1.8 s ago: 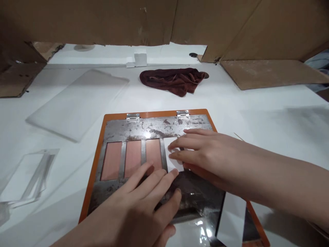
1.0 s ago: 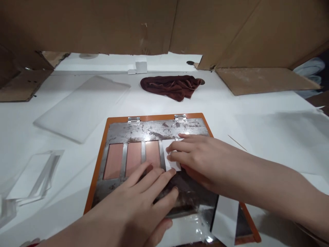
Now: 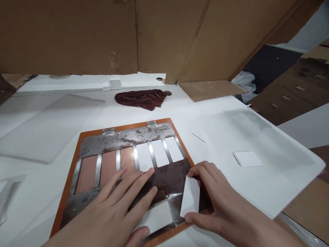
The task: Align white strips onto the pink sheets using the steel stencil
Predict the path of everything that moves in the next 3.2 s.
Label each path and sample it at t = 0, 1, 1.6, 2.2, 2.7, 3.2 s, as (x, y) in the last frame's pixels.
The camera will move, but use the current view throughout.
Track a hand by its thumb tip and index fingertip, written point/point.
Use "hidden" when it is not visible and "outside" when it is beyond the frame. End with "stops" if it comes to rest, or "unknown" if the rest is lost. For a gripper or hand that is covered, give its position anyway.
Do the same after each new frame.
white strip: (191, 197) (147, 164) (125, 162) (125, 163) (124, 163) (127, 164)
left hand: (143, 219)/(155, 194) (123, 234)/(139, 200) (126, 219)/(138, 201) (126, 218)/(142, 201) (126, 224)/(141, 205) (130, 227)/(135, 197)
right hand: (191, 213)/(187, 186) (143, 147)/(149, 147) (121, 148)/(124, 150) (120, 151)/(123, 152) stops

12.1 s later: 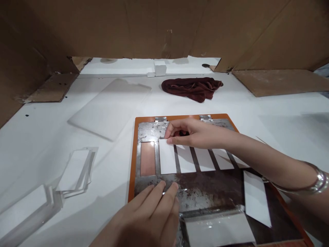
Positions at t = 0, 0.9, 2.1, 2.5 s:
left hand: (169, 221)/(183, 200) (167, 207)/(169, 201) (162, 215)/(172, 199) (163, 224)/(173, 198)
right hand: (162, 145)/(169, 143) (164, 142)/(167, 142) (174, 156)/(167, 153) (172, 152)/(167, 153)

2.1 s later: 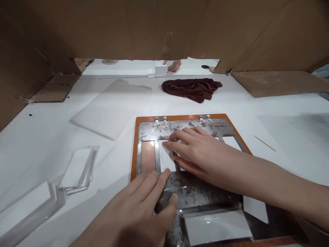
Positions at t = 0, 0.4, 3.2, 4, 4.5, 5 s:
left hand: (162, 211)/(172, 196) (163, 219)/(172, 195) (153, 229)/(172, 204) (159, 221)/(170, 199) (161, 225)/(171, 199) (151, 236)/(167, 204)
right hand: (174, 154)/(167, 151) (172, 151)/(167, 152) (145, 140)/(152, 144) stops

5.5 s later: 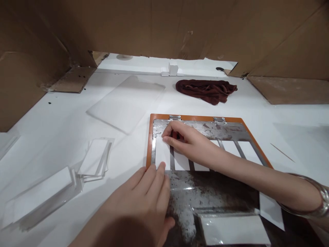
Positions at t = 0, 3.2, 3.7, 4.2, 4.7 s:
right hand: (164, 138)/(166, 141) (297, 226)/(285, 198) (250, 237)/(238, 214) outside/(244, 215) (254, 237)/(236, 212)

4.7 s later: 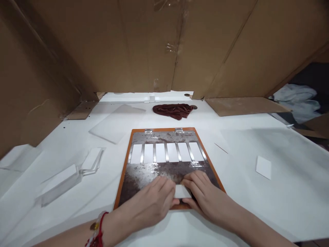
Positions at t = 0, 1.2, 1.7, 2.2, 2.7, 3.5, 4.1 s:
left hand: (178, 200)/(171, 191) (172, 173)/(171, 163) (171, 168)/(172, 161) (173, 176)/(173, 162) (173, 181)/(175, 160) (176, 199)/(172, 189) (177, 202)/(169, 193)
right hand: (182, 196)/(181, 188) (178, 199)/(179, 191) (177, 202)/(180, 190) (177, 199)/(179, 187) (178, 197)/(179, 187) (185, 193)/(182, 187) (185, 192)/(183, 187)

